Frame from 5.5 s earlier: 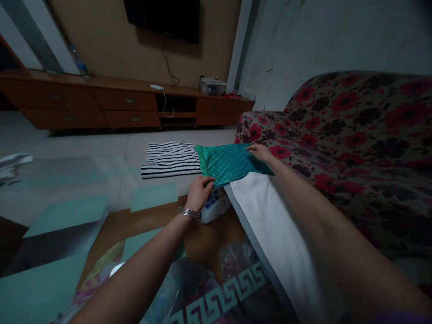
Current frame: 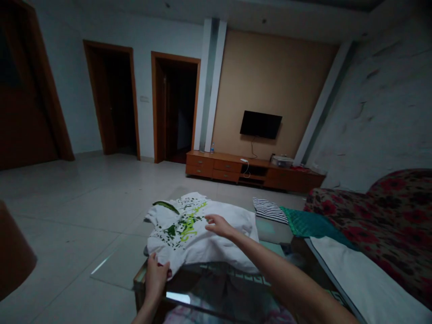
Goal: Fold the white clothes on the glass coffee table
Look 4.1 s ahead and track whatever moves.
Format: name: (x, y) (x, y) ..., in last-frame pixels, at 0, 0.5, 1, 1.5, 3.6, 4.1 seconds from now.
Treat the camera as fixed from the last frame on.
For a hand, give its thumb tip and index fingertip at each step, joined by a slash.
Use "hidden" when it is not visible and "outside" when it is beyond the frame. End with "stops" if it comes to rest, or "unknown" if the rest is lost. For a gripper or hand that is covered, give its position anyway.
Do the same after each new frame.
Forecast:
white hoodie with green print: (201, 234) (208, 234) (217, 240) (236, 246) (293, 263) (279, 254)
left hand: (166, 259)/(158, 250) (184, 273)/(187, 270) (177, 284)/(182, 279) (197, 292)/(204, 284) (303, 214)/(297, 212) (315, 253)/(313, 240)
right hand: (206, 228)/(204, 217) (272, 273)/(264, 270) (283, 283)/(286, 286) (320, 273)/(322, 279) (354, 295)/(350, 304) (345, 304)/(326, 288)

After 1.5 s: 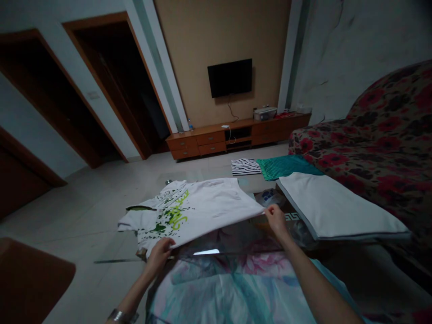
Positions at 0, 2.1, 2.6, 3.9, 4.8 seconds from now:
white hoodie with green print: (192, 212) (244, 208) (234, 206) (207, 212) (193, 216)
left hand: (166, 253)/(174, 246) (264, 163)/(260, 164) (272, 193)/(271, 184) (144, 221)/(138, 216) (122, 237)/(127, 227)
right hand: (265, 209)/(268, 212) (292, 215)/(290, 222) (289, 223)/(277, 217) (164, 215)/(162, 217) (146, 208)/(143, 203)

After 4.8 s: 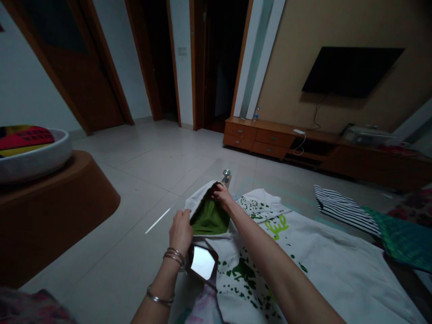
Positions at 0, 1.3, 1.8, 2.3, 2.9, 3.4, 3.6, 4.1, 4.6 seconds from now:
white hoodie with green print: (287, 257) (279, 250) (285, 252) (290, 259) (299, 274) (306, 274) (304, 268) (296, 260) (293, 249)
left hand: (185, 224)/(191, 212) (184, 224)/(190, 222) (196, 232)/(209, 225) (197, 224)/(206, 226) (188, 243)/(202, 236) (205, 225)/(212, 217) (212, 228)/(215, 218) (222, 185)/(224, 181) unknown
right hand: (212, 195)/(210, 187) (210, 202)/(205, 193) (218, 204)/(216, 201) (226, 220)/(221, 219) (216, 307)/(214, 294) (280, 289)/(269, 276) (296, 290)/(285, 275) (293, 278)/(285, 269) (232, 195)/(233, 187)

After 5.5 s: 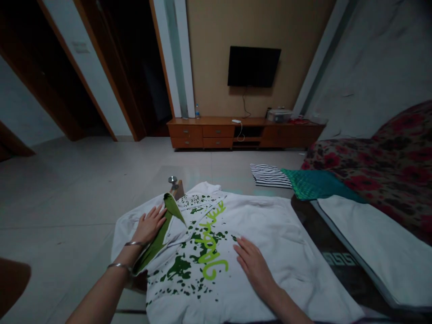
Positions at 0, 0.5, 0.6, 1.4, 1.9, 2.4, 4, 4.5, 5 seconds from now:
white hoodie with green print: (229, 252) (237, 252) (237, 247) (232, 236) (242, 239) (242, 239) (239, 260) (237, 264) (241, 256)
left hand: (165, 218)/(168, 209) (193, 206)/(196, 199) (204, 200)/(206, 197) (223, 195)/(221, 186) (241, 250)/(240, 231) outside/(233, 302) outside outside unknown
right hand: (240, 257)/(232, 247) (305, 223)/(296, 219) (299, 211)/(290, 207) (290, 194)/(284, 189) (308, 234)/(303, 223) (330, 289)/(320, 269) (206, 231)/(203, 229) unknown

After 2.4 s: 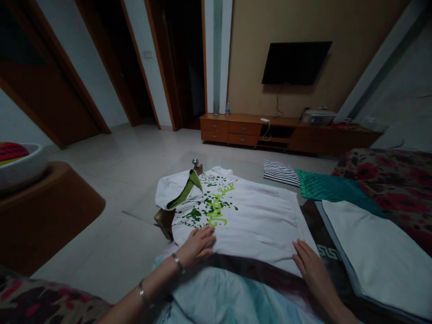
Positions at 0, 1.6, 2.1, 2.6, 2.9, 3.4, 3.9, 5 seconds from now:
white hoodie with green print: (236, 214) (229, 223) (225, 221) (233, 226) (226, 224) (227, 220) (234, 220) (221, 219)
left hand: (210, 248)/(214, 236) (167, 245)/(172, 241) (167, 245)/(173, 241) unknown
right hand: (293, 257)/(292, 245) (209, 196)/(207, 195) unknown

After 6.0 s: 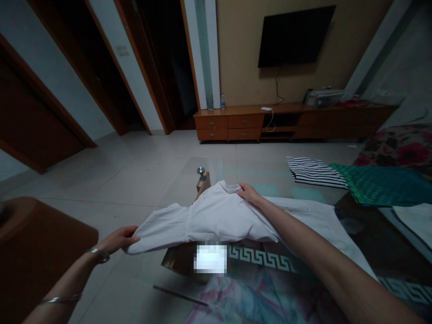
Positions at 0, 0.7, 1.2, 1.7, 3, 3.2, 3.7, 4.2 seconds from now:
white hoodie with green print: (240, 221) (240, 221) (247, 221) (256, 233) (266, 218) (273, 221) (269, 230) (265, 243)
right hand: (238, 192)/(234, 189) (363, 284)/(347, 263) (383, 225)/(363, 227) (419, 284)/(391, 265) (408, 234)/(398, 234) (409, 255)/(413, 264) (398, 256)/(399, 257) (425, 283)/(421, 276)

